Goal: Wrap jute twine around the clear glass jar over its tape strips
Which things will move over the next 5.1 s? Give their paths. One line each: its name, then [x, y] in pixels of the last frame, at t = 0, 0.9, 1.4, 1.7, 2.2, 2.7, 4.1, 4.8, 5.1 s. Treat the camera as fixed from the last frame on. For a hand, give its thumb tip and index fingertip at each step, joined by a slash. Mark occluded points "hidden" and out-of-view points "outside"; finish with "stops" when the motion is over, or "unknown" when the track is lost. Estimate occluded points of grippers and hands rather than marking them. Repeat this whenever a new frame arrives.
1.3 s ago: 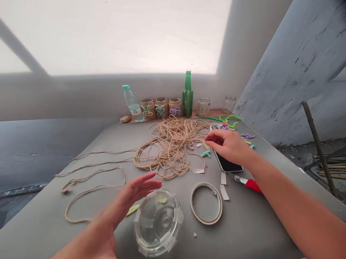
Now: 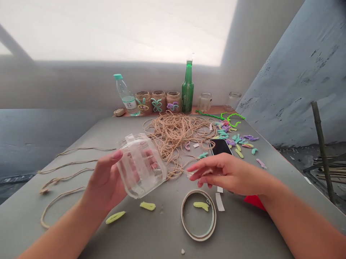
clear glass jar with tape strips: [142, 165] [154, 173] [154, 176] [154, 177] [155, 177] [156, 178] [155, 182] stops
long jute twine strand: [176, 140] [173, 197] [177, 191] [172, 198] [173, 198] [173, 200] [171, 195] [167, 191] [166, 190]
left hand: [124, 147]/[153, 143] [140, 155]/[158, 153] [144, 157]/[159, 153] [145, 157]/[160, 153] [144, 157]/[161, 153] [147, 158]/[164, 157] [145, 165]/[165, 161] [139, 163]/[160, 150] [140, 163]/[163, 150]
right hand: [200, 183]/[189, 175] [186, 194]/[177, 194] [183, 190]/[180, 192] [182, 198]/[178, 200] [183, 201]/[177, 202] [179, 202]/[179, 203] [188, 193]/[177, 193] [191, 190]/[174, 189] [190, 191]/[171, 183]

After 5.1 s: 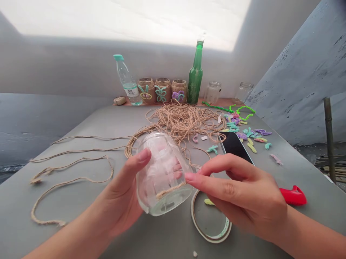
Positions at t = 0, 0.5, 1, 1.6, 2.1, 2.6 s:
clear glass jar with tape strips: [163, 173] [158, 169] [160, 169] [153, 162] [154, 164] [157, 164]
long jute twine strand: [181, 186] [179, 171] [181, 172] [178, 170] [182, 174] [192, 175]
left hand: [148, 151]/[172, 140] [134, 145]/[160, 130] [136, 142]/[164, 132] [138, 145]/[157, 133] [145, 151]/[158, 133] [160, 161]/[164, 145]
right hand: [209, 188]/[190, 177] [203, 185]/[195, 179] [197, 185]/[193, 181] [194, 186]/[187, 167] [195, 181]/[189, 153] [176, 220]/[191, 145]

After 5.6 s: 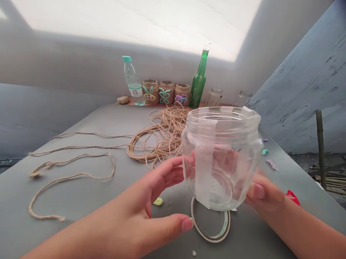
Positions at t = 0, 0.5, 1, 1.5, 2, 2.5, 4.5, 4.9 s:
clear glass jar with tape strips: [222, 157] [206, 160] [203, 160] [200, 159] [199, 156] [200, 154] hidden [224, 159]
long jute twine strand: hidden [179, 189] [178, 189] [180, 192] [184, 191] [181, 188] [176, 171] [176, 170]
left hand: [196, 216]/[198, 160] [189, 180]/[196, 168] [188, 182]/[191, 171] [191, 188]/[194, 171] [191, 187]/[191, 172] [189, 203]/[181, 164] [180, 168]/[178, 160] [181, 168]/[176, 165]
right hand: [252, 189]/[200, 149] [250, 198]/[206, 153] [239, 196]/[206, 151] [236, 192]/[206, 151] [229, 195]/[205, 147] [218, 196]/[207, 144] unknown

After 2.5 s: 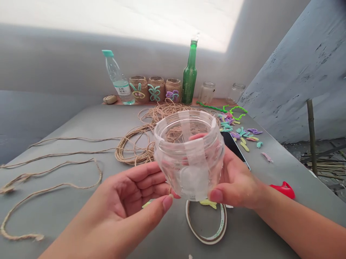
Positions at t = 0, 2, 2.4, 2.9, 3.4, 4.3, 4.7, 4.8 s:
clear glass jar with tape strips: [189, 155] hidden [216, 157] [209, 156] [206, 151] [201, 153] [196, 153] [195, 154]
long jute twine strand: [171, 193] [163, 176] [164, 174] [166, 175] [163, 175] [163, 178] [168, 180] [170, 180]
left hand: [179, 210]/[171, 166] [167, 173]/[166, 163] [168, 172]/[165, 168] [173, 189]/[165, 175] [167, 192]/[157, 177] [175, 203]/[157, 187] [183, 194]/[165, 181] [184, 197]/[164, 176]

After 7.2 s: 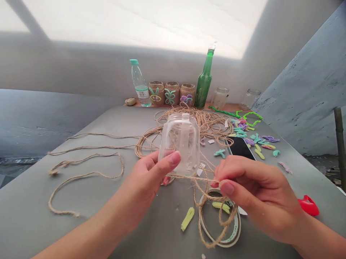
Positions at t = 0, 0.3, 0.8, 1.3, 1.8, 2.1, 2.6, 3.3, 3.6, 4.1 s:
clear glass jar with tape strips: [180, 146] [182, 148] [184, 150] [178, 146] [174, 145] [172, 146] [164, 141] [178, 144] stops
long jute twine strand: [204, 180] [202, 176] [201, 181] [195, 178] [191, 178] [193, 186] [186, 177] [194, 173] [194, 169] [193, 168]
right hand: [219, 187]/[217, 193] [220, 180]/[217, 182] [217, 186]/[212, 181] [209, 186]/[202, 182] [200, 182]/[191, 177] [208, 185]/[212, 160] [213, 160]/[207, 163] [200, 177]/[202, 172] [199, 179]/[201, 173] [197, 179]/[197, 178]

